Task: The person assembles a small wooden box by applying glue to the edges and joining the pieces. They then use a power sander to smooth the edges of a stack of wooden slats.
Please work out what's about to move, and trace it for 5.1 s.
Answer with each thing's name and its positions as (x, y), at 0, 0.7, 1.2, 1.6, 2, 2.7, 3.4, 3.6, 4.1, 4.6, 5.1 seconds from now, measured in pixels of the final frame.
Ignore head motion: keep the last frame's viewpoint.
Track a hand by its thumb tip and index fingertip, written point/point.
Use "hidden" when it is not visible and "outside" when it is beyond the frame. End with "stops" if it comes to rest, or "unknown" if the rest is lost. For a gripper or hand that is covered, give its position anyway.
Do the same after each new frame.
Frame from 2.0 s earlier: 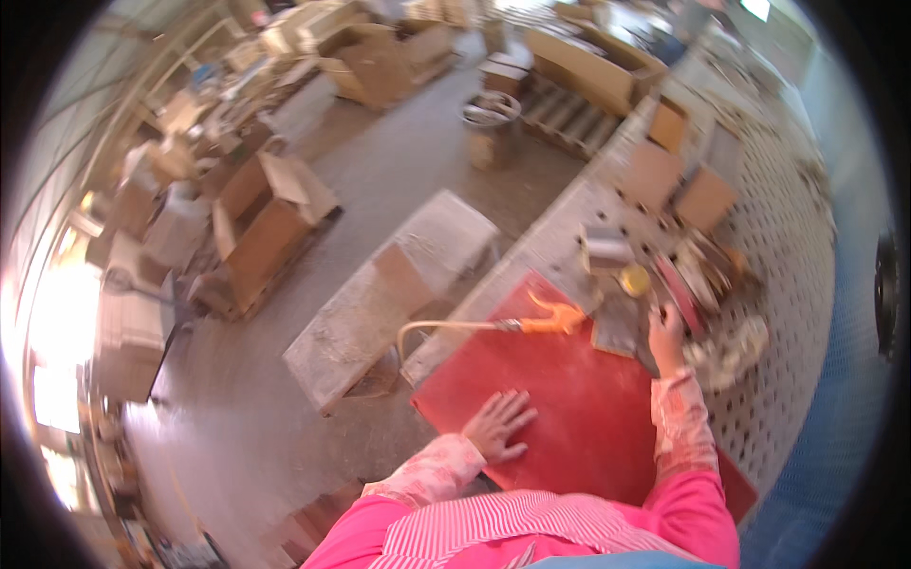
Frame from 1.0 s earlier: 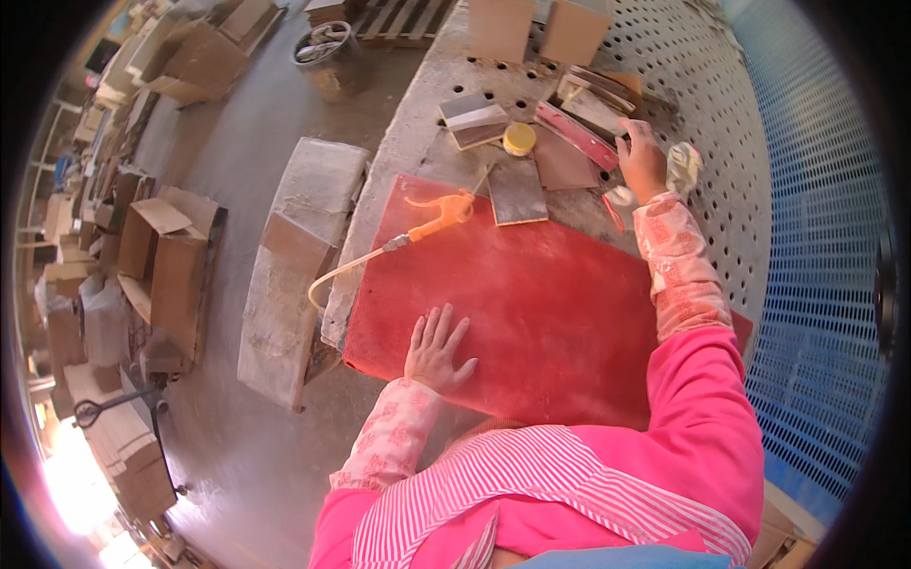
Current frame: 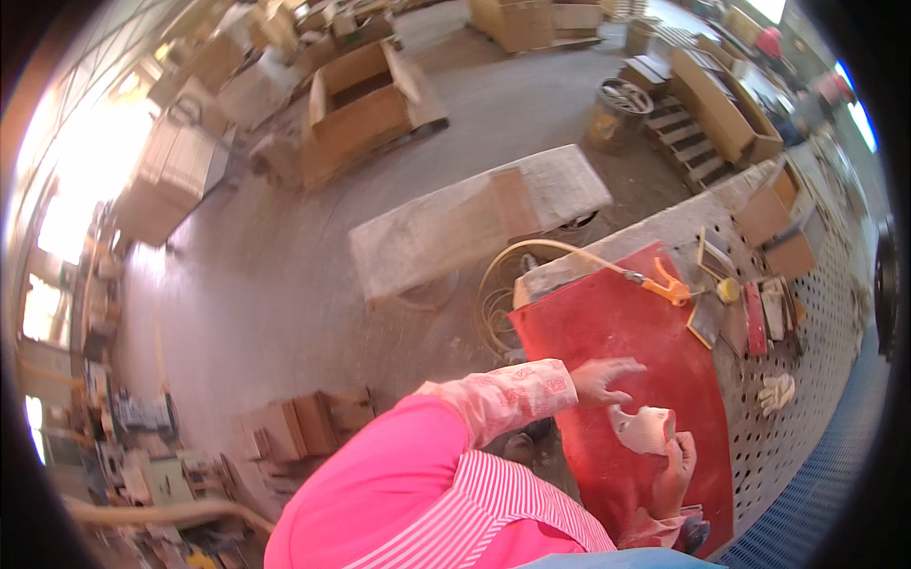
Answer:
red and black power sander: (692, 535) (692, 535) (692, 535) (692, 535) (692, 535) (692, 535) (692, 535) (692, 535) (679, 520) (656, 492) (661, 412)
worn gray sandpaper sheet: hidden hidden hidden hidden hidden hidden hidden hidden (658, 517) (660, 484) (660, 390)
white work glove: (643, 428) (454, 409) (419, 421) (497, 387) (522, 389) (556, 396) (659, 424) hidden hidden hidden hidden
left hand: (621, 404)/(639, 373) (441, 386)/(440, 381) (440, 412)/(438, 409) (478, 406)/(486, 394) (532, 367)/(560, 368) (572, 336)/(609, 376) (674, 388)/(671, 407) (662, 367)/(656, 377) (639, 278)/(631, 272) (634, 309)/(650, 291) (642, 412)/(638, 399)
right hand: (673, 440)/(668, 446) (497, 394)/(498, 389) (450, 413)/(464, 407) (480, 400)/(489, 401) (484, 399)/(494, 392) (497, 421)/(504, 421) (594, 447)/(591, 445) (671, 464)/(676, 464) (679, 524)/(705, 515) (671, 501)/(662, 484) (632, 429)/(671, 429)

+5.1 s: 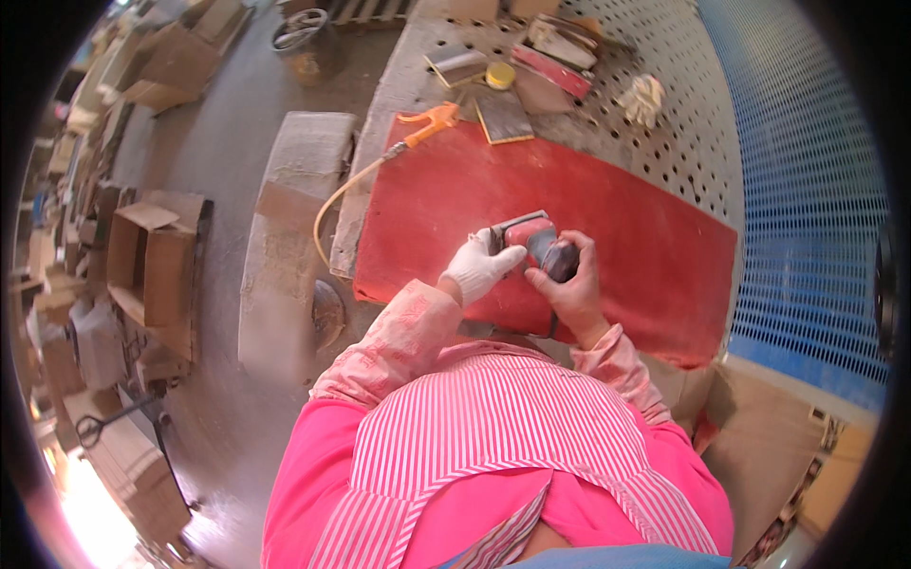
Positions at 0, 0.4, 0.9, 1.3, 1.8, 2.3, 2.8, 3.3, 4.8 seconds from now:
red and black power sander: (534, 243) (523, 270) (523, 274) stops
worn gray sandpaper sheet: (521, 219) (512, 248) (514, 250) (517, 249) (517, 247) (514, 243) (564, 194) (556, 190) (536, 185)
left hand: (526, 251)/(516, 240) (511, 275)/(490, 250) (514, 270)/(484, 274) (512, 269)/(486, 281) (494, 271)/(508, 271) (481, 307)/(482, 301) (470, 263)/(464, 271) (505, 217)/(498, 209) (490, 216)/(491, 209)
right hand: (533, 273)/(566, 238) (527, 298)/(544, 266) (530, 252)/(536, 247) (525, 256)/(544, 257) (525, 263)/(537, 259) (528, 227)/(527, 236) (583, 173)/(576, 182) (582, 174)/(571, 189) (562, 193)/(555, 193)

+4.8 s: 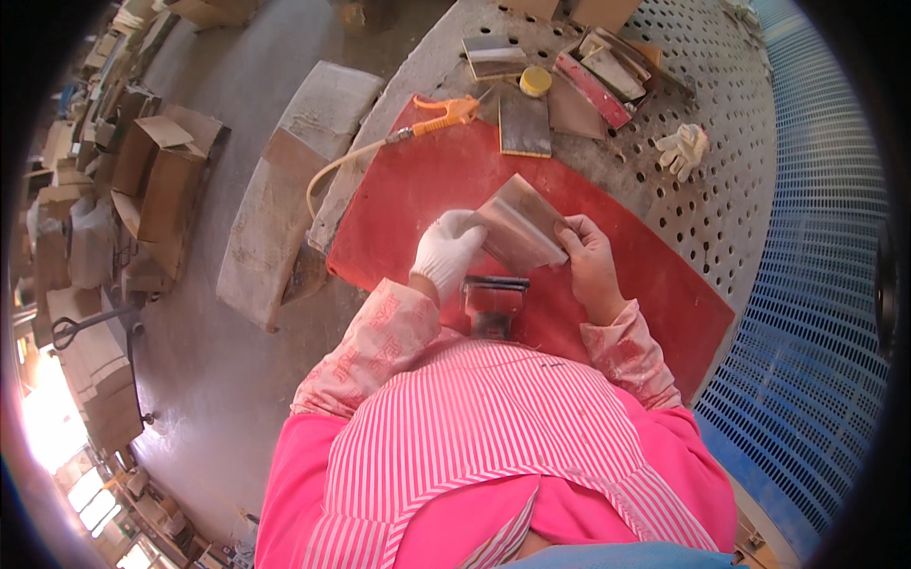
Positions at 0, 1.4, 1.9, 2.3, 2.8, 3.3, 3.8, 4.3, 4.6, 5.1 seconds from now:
worn gray sandpaper sheet: (521, 225) (427, 202) stops
folded pale sandpaper sheet: (497, 61) (494, 26) (528, 133) (502, 147) (504, 171) (507, 181) (529, 192) (525, 191) (510, 183) (521, 209)
left hand: (478, 230)/(482, 222) (402, 224)/(375, 204) (501, 157)/(475, 128) (485, 164)/(482, 164) (473, 177)/(494, 181) (475, 188)/(495, 175) (483, 206)/(484, 205) (475, 206)/(481, 202) (489, 210)/(490, 201) (485, 201)/(497, 215)
right hand: (560, 227)/(553, 225) (518, 41)/(512, 31) (544, 142)/(529, 135) (542, 134)/(512, 136) (531, 156)/(516, 165) (524, 186)/(521, 182) (551, 183)/(568, 186) (553, 183)/(566, 188) (541, 189)/(546, 187) (527, 221)/(522, 210)

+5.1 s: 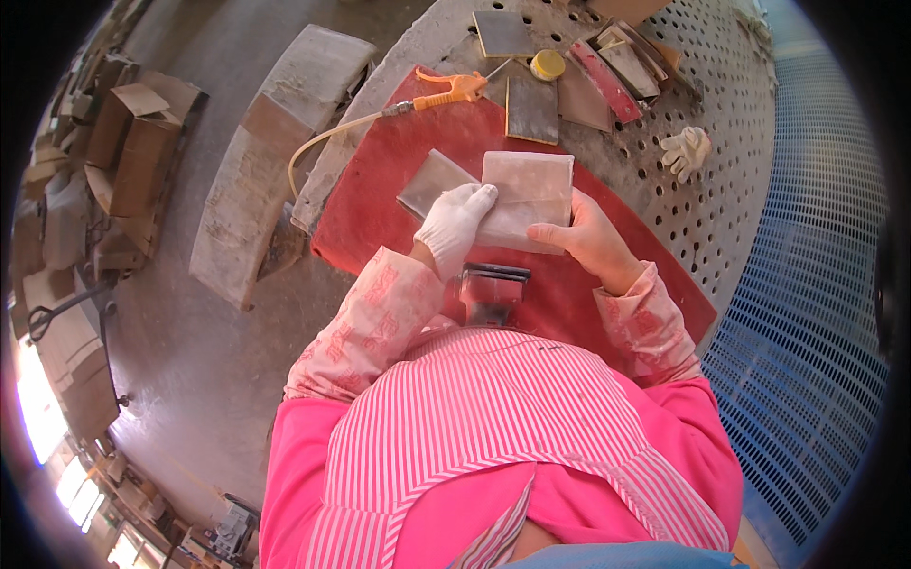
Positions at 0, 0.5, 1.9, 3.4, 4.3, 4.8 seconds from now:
red and black power sander: (492, 293) (492, 293) (492, 293) (488, 295) (550, 288) (495, 307)
folded pale sandpaper sheet: (527, 199) (527, 203) (529, 214) (497, 235) (523, 249) (513, 268)
left hand: (490, 187)/(499, 202) (489, 231)/(489, 228) (485, 236)/(483, 226) (454, 276)/(462, 254) (535, 281)/(538, 268) (491, 280)/(501, 261)
right hand: (536, 214)/(529, 201) (534, 228)/(527, 225) (535, 244)/(528, 238) (513, 261)/(506, 259) (570, 274)/(569, 262) (518, 297)/(521, 296)

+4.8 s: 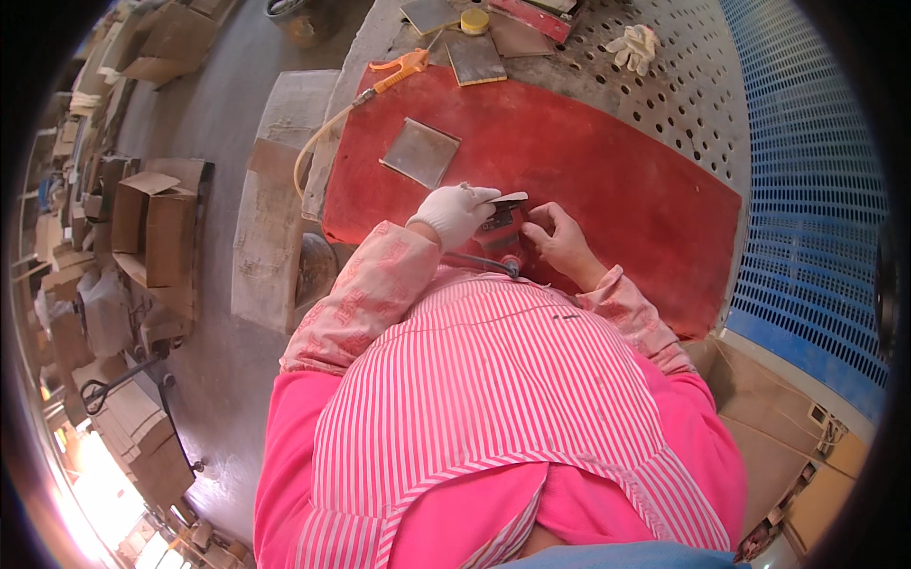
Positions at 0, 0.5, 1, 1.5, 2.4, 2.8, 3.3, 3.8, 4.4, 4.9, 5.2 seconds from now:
red and black power sander: (501, 235) (504, 236) (501, 233) (504, 237) (498, 237) (518, 229) (480, 207) (495, 198) (483, 207) hidden hidden
worn gray sandpaper sheet: (420, 152) (420, 152) (420, 152) (420, 152) (420, 152) (420, 152) (307, 190) (260, 258) stops
folded pale sandpaper sheet: (510, 198) (503, 198) (497, 207) (496, 211) (490, 215) (508, 203) (471, 233) hidden hidden hidden hidden
left hand: (489, 211)/(495, 194) (493, 210)/(499, 196) (480, 214)/(489, 201) (475, 239)/(487, 200) (462, 238)/(460, 208) (445, 214)/(430, 195) (307, 215)/(298, 223) (316, 278)/(309, 279) (427, 403)/(434, 402) (425, 435)/(427, 441) (417, 445)/(424, 439)
right hand: (525, 225)/(530, 226) (517, 201)/(514, 195) (518, 203)/(509, 197) (499, 209)/(517, 198) (528, 254)/(526, 251) (523, 255)/(519, 237) (512, 203)/(473, 177) (517, 188)/(494, 149) (452, 158)/(432, 127) (335, 378)/(328, 376) (343, 411)/(337, 399)

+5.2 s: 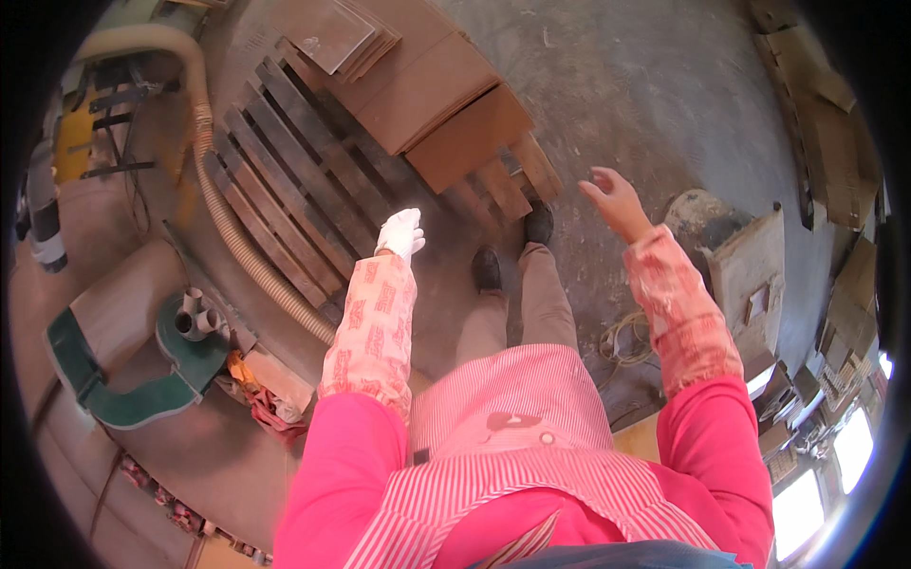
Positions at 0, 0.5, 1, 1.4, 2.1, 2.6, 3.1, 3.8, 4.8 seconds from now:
red and black power sander: hidden hidden hidden hidden (611, 536) (611, 536) (611, 536) (595, 541) (574, 550)
stack of brown wooden slats: (470, 139) (470, 144) (473, 142) (507, 185) (636, 456) (655, 534) (663, 521) (665, 517) (631, 537)
left hand: (415, 210)/(413, 210) (428, 161)/(426, 167) (430, 163)/(434, 172) (460, 212)/(455, 206) (556, 457)/(591, 374) (623, 518)/(662, 489) (653, 513)/(693, 492) (660, 499)/(698, 495) (629, 514)/(640, 494)
right hand: (580, 185)/(591, 169) (505, 121)/(514, 108) (509, 118)/(520, 110) (554, 173)/(560, 162) (611, 489)/(661, 433) (616, 547)/(659, 531) (638, 513)/(662, 515) (588, 540)/(603, 545) (631, 521)/(618, 535)

